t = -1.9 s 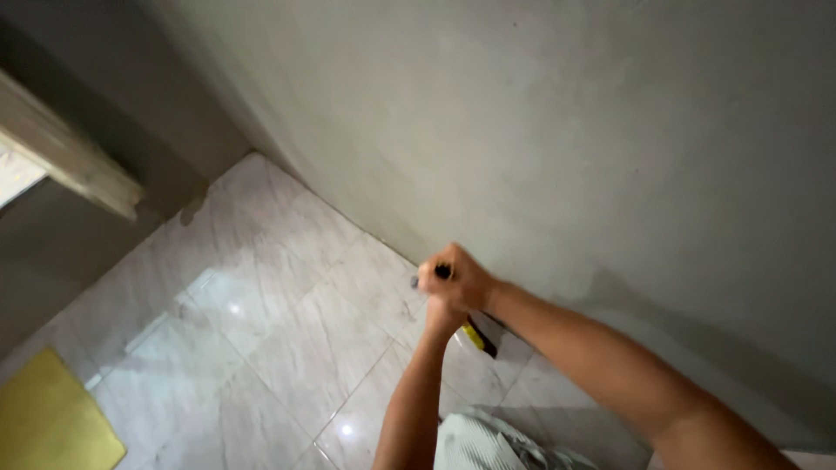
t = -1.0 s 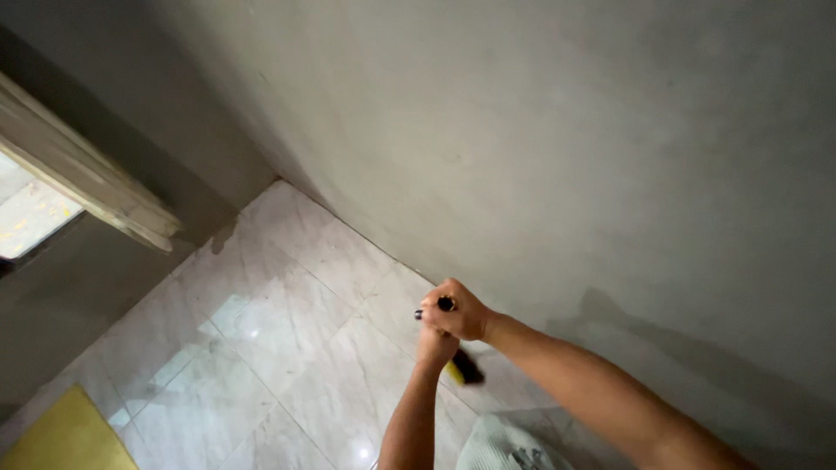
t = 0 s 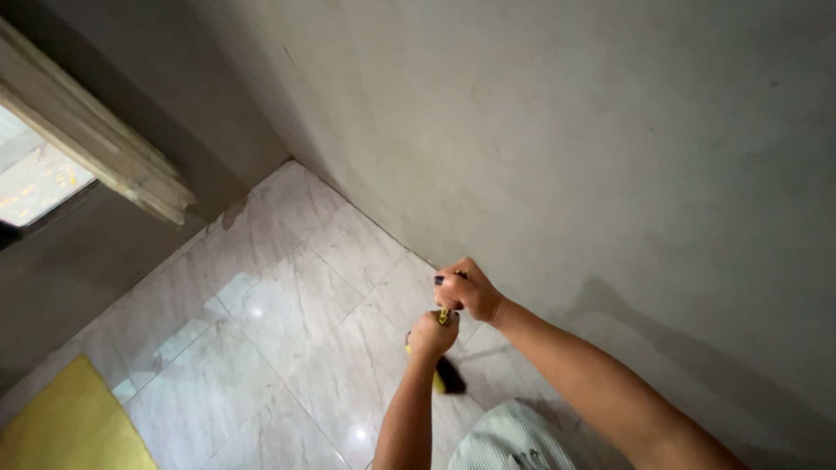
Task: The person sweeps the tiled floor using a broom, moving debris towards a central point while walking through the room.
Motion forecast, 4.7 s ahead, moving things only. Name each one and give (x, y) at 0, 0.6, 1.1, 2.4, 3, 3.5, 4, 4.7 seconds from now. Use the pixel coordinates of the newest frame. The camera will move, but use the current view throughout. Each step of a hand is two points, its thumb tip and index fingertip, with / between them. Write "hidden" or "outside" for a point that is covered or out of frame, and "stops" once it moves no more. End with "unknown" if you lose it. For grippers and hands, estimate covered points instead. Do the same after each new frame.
yellow and black broom: (443, 321) (444, 260) (413, 238) (392, 205) (336, 161) (323, 185) (306, 141) (292, 126)
left hand: (454, 314)/(442, 325) (460, 245)/(452, 250) (419, 249)/(415, 258) (402, 199)/(396, 199) (354, 173)/(348, 191) (343, 197)/(342, 207) (326, 158)/(323, 172) (307, 146)/(306, 158)
right hand: (444, 281)/(461, 299) (408, 194)/(428, 211) (405, 169)/(427, 182) (357, 142)/(378, 154) (317, 85)/(339, 98) (298, 131)/(315, 142) (280, 63)/(302, 76) (271, 59)/(288, 70)

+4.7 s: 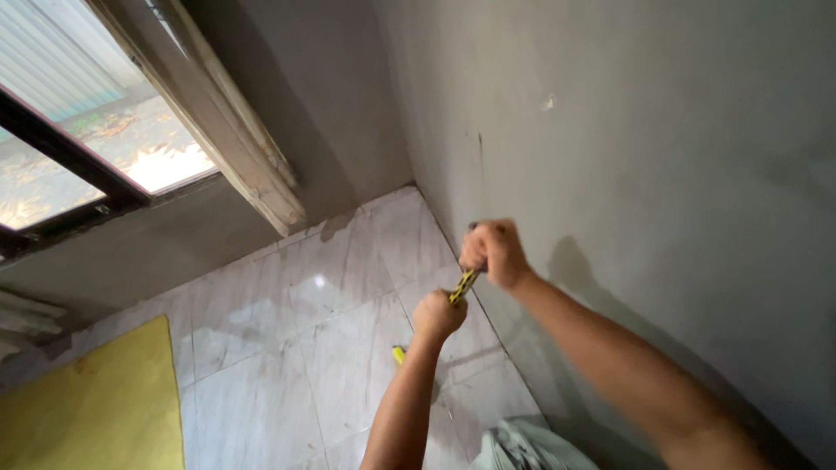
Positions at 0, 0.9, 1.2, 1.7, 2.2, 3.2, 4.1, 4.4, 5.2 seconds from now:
yellow and black broom: (458, 294) (439, 255) (445, 227) (407, 212) (405, 209) (362, 204) (376, 149) (372, 107) (355, 81)
left hand: (461, 298)/(453, 306) (440, 267)/(431, 272) (457, 229)/(451, 232) (418, 226)/(409, 235) (419, 212)/(414, 211) (384, 222)/(374, 230) (393, 170)/(387, 176) (385, 132)/(380, 138) (373, 102)/(367, 113)
right hand: (475, 229)/(493, 252) (452, 182)/(473, 203) (428, 176)/(449, 191) (408, 147)/(424, 162) (379, 155)/(393, 166) (346, 146)/(361, 159) (359, 93)/(369, 102) (359, 39)/(374, 50) (337, 17)/(350, 26)

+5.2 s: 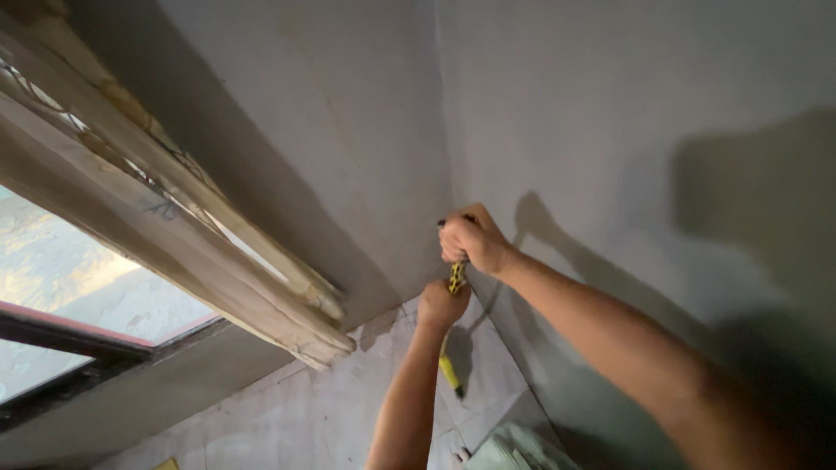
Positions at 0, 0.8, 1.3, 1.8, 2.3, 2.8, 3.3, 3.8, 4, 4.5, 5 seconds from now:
yellow and black broom: (456, 285) (392, 295) (399, 336) (346, 408) (415, 455) (375, 469) outside outside outside outside outside
left hand: (466, 283)/(455, 292) (406, 296)/(396, 301) (415, 318)/(412, 312) (372, 387)/(359, 403) (412, 407)/(401, 390) (385, 439)/(382, 448) outside outside outside outside (304, 435)/(301, 436)
right hand: (447, 228)/(471, 244) (397, 247)/(414, 263) (362, 325)/(382, 322) (323, 342)/(354, 363) (350, 457)/(384, 448) (337, 437)/(376, 446) outside outside outside outside outside

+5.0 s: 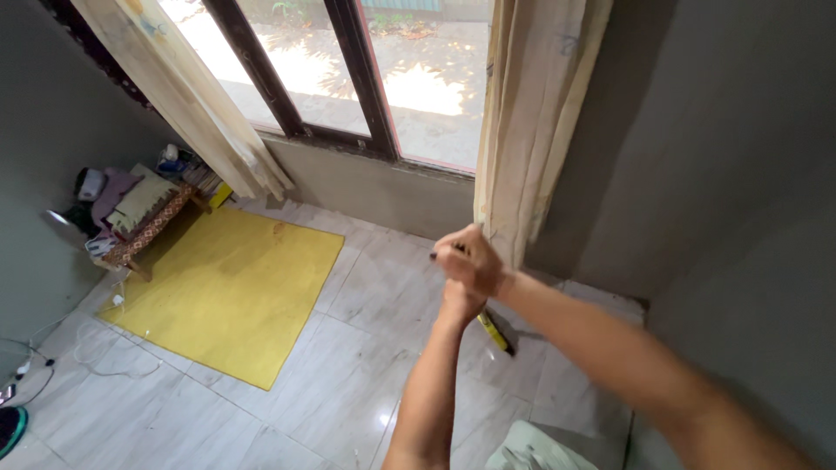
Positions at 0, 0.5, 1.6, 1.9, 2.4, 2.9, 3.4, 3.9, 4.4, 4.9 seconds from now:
yellow and black broom: (475, 300) (420, 307) (377, 203) (413, 210) (384, 191) (388, 186) (374, 146) (356, 200) (366, 145) (353, 173)
left hand: (484, 285)/(479, 285) (426, 315)/(424, 316) (396, 213)/(390, 220) (442, 208)/(438, 204) (404, 196)/(399, 201) (410, 194)/(404, 187) (394, 155)/(392, 166) (370, 214)/(368, 222) (381, 157)/(377, 167) (361, 185)/(361, 192)
right hand: (440, 251)/(444, 264) (433, 256)/(451, 275) (364, 136)/(382, 153) (373, 150)/(380, 162) (366, 145)/(370, 157) (368, 166)/(371, 170) (348, 92)/(345, 98) (340, 152)/(356, 158) (337, 92)/(349, 102) (337, 126)/(346, 139)

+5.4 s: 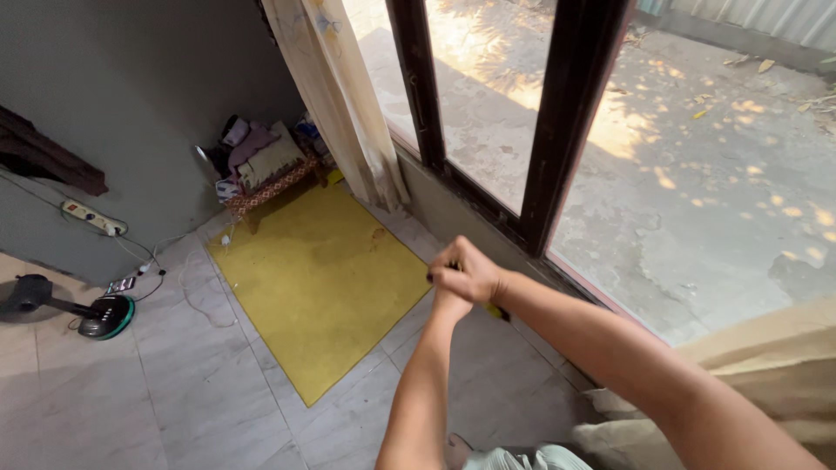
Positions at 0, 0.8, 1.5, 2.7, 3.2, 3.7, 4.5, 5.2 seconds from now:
yellow and black broom: (465, 287) (333, 286) (253, 356) (185, 419) (186, 451) (156, 419) outside outside
left hand: (476, 270)/(468, 260) (366, 279)/(362, 296) (284, 353)/(277, 364) (228, 393)/(225, 407) (211, 439)/(218, 443) (197, 402)/(192, 408) outside outside
right hand: (437, 276)/(438, 277) (267, 250)/(283, 263) (220, 315)/(242, 329) (68, 395)/(101, 408) (121, 453)/(149, 458) outside/(34, 432) outside outside

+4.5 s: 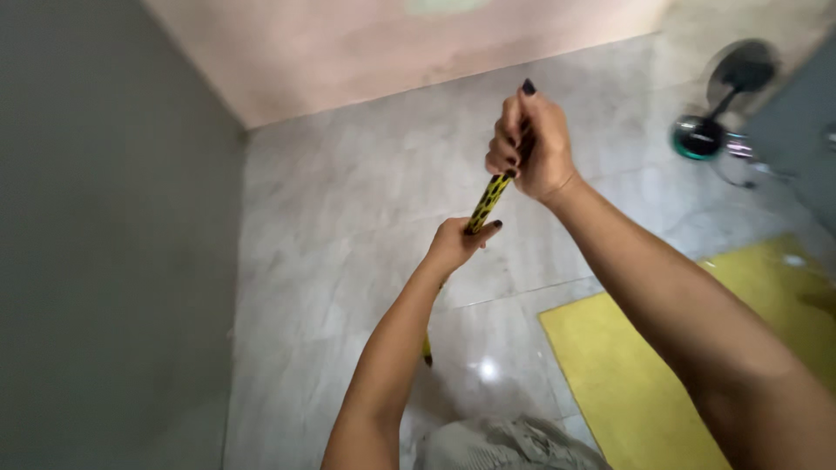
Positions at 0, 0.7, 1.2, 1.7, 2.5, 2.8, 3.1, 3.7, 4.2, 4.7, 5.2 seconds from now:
yellow and black broom: (475, 222) (325, 356) (332, 323) (298, 353) (219, 378) (231, 381) (252, 335) (273, 256) (258, 219) (206, 260) (185, 210)
left hand: (496, 229)/(479, 247) (353, 346)/(346, 362) (356, 282)/(361, 276) (333, 336)/(328, 353) (264, 358)/(260, 373) (263, 366)/(268, 376) (273, 303)/(268, 289) (296, 257)/(300, 271) (286, 222)/(283, 233) (234, 266)/(235, 279) (229, 212)/(233, 211)
right hand: (532, 89)/(527, 140) (283, 313)/(306, 314) (259, 325)/(281, 322) (254, 296)/(278, 301) (125, 339)/(169, 341) (167, 360)/(198, 359) (183, 324)/(207, 315) (226, 220)/(251, 223) (187, 176)/(214, 180) (156, 220)/(178, 223) (108, 176)/(129, 180)

